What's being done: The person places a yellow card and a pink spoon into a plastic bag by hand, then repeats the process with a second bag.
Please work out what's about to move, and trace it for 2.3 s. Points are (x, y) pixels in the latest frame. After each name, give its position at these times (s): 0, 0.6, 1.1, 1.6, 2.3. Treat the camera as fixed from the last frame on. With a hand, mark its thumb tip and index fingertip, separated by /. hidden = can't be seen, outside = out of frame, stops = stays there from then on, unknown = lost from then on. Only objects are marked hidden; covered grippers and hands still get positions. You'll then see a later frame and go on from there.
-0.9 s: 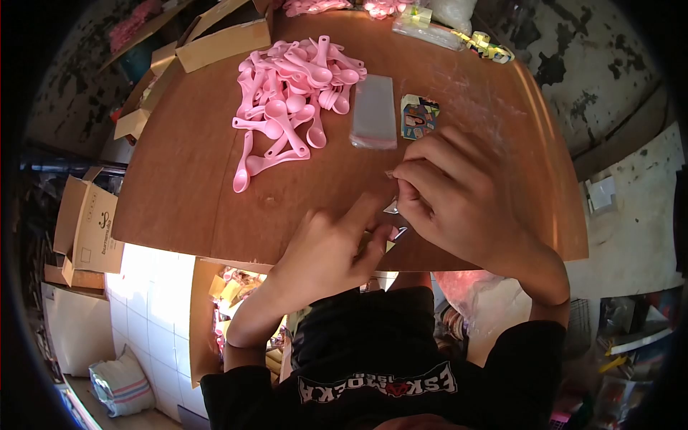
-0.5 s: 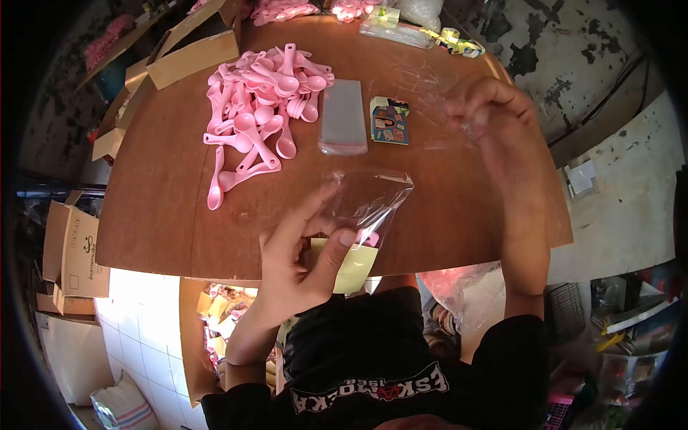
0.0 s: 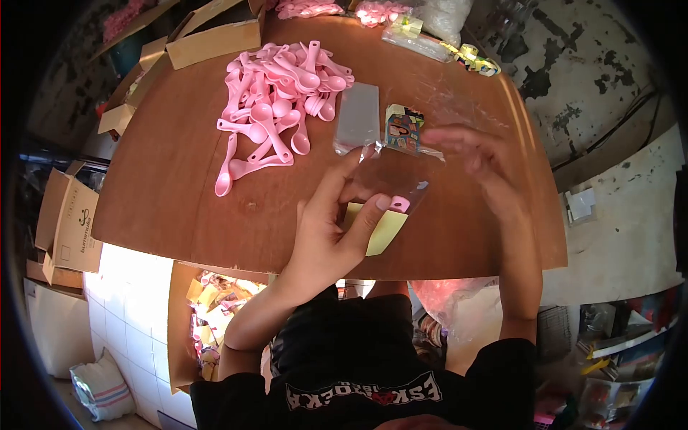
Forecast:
clear plastic bag with yellow card and pink spoon: (380, 210) (380, 210) (361, 212) (357, 220) (350, 221)
left hand: (383, 200)/(367, 151) (389, 212)/(387, 163) (353, 192)/(352, 175) (335, 192)/(342, 175) (337, 208)/(334, 172)
right hand: (449, 150)/(435, 135) (400, 177)/(398, 168) (386, 192)/(382, 179) (391, 195)/(381, 184) (375, 216)/(376, 197)

